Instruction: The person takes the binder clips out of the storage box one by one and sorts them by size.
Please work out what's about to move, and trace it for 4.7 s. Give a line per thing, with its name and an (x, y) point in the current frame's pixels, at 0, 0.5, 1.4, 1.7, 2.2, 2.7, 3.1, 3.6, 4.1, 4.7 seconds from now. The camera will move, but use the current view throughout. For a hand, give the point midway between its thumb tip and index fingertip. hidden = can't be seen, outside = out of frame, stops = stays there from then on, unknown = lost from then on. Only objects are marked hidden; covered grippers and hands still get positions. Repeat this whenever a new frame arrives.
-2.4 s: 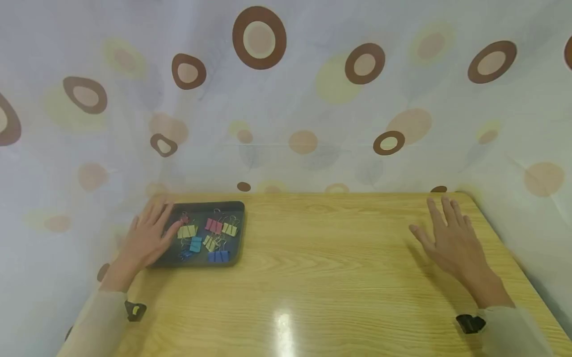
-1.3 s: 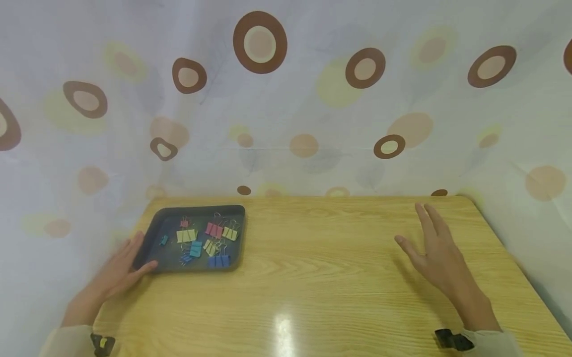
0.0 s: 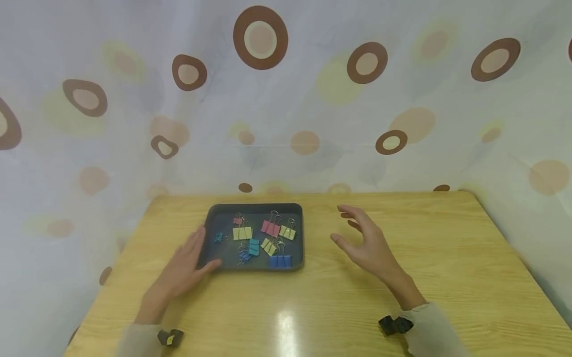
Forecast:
dark gray tray: (254, 236) (270, 233) stops
large blue binder clip: (281, 261) (297, 258) (300, 259) (300, 259) (299, 259) (301, 256) (309, 243) (325, 228) (337, 215) (346, 203)
large pink binder clip: (270, 228) (287, 226) stops
large yellow binder clip: (242, 233) (259, 230) stops
medium yellow binder clip: (269, 247) (286, 244) stops
medium teal binder clip: (254, 247) (270, 244) stops
left hand: (222, 241) (237, 238) (242, 238) unknown
right hand: (340, 220) (318, 236) (308, 248) (306, 251) (306, 254) (309, 250) (316, 238) (333, 223) (344, 211) (353, 199)

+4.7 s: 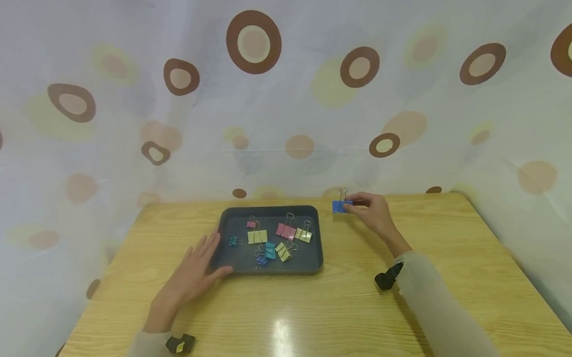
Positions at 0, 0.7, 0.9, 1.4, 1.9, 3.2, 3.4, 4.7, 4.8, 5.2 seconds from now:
right hand: (349, 202) (349, 209) (348, 209) (348, 209) (352, 200) (299, 222) (297, 222) (292, 227) (293, 225) (303, 219)

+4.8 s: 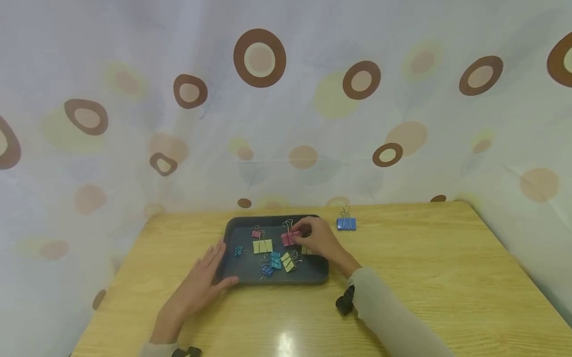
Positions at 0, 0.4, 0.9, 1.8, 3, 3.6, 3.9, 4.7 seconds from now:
large pink binder clip: (290, 238) (299, 232) (323, 227) (368, 214) (372, 224) stops
right hand: (299, 234) (308, 227) (331, 222) (375, 211) (380, 218) (375, 209) (355, 215) (295, 234)

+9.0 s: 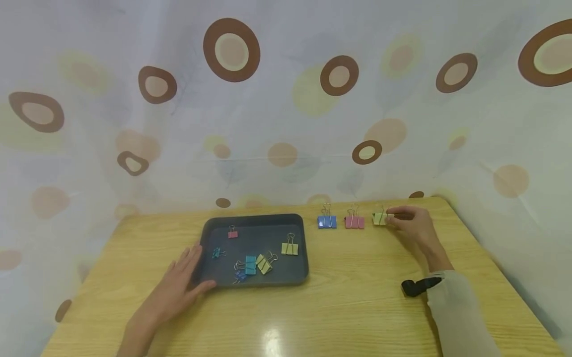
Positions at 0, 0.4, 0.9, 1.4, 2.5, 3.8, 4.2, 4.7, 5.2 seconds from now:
medium yellow binder clip: (264, 264) (264, 264) (264, 264) (264, 264) (264, 264) (263, 262) (265, 263) (265, 262) (279, 255)
right hand: (389, 214) (387, 215) (389, 208) (362, 211) (299, 242) (268, 258) (272, 259) (275, 257) (287, 250)

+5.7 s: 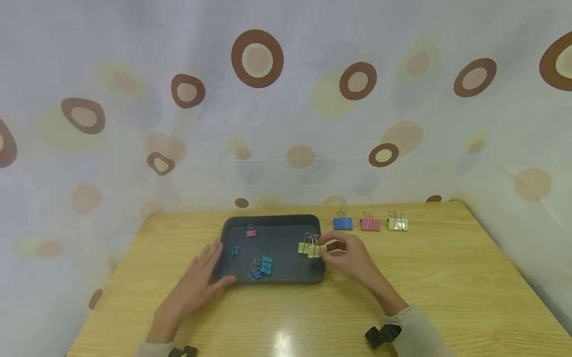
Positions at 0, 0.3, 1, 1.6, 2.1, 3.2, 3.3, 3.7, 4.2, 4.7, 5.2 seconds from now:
medium yellow binder clip: (316, 251) (327, 244) (345, 243) (346, 247) stops
medium teal binder clip: (266, 265) (266, 265) (266, 265) (266, 265) (266, 265) (266, 265) (266, 265) (267, 264) (270, 264) (277, 262) (304, 254)
right hand: (324, 247) (335, 240) (352, 239) (353, 243) (355, 236) (286, 253) (282, 254) (273, 260) (274, 266) (284, 258) (310, 249)

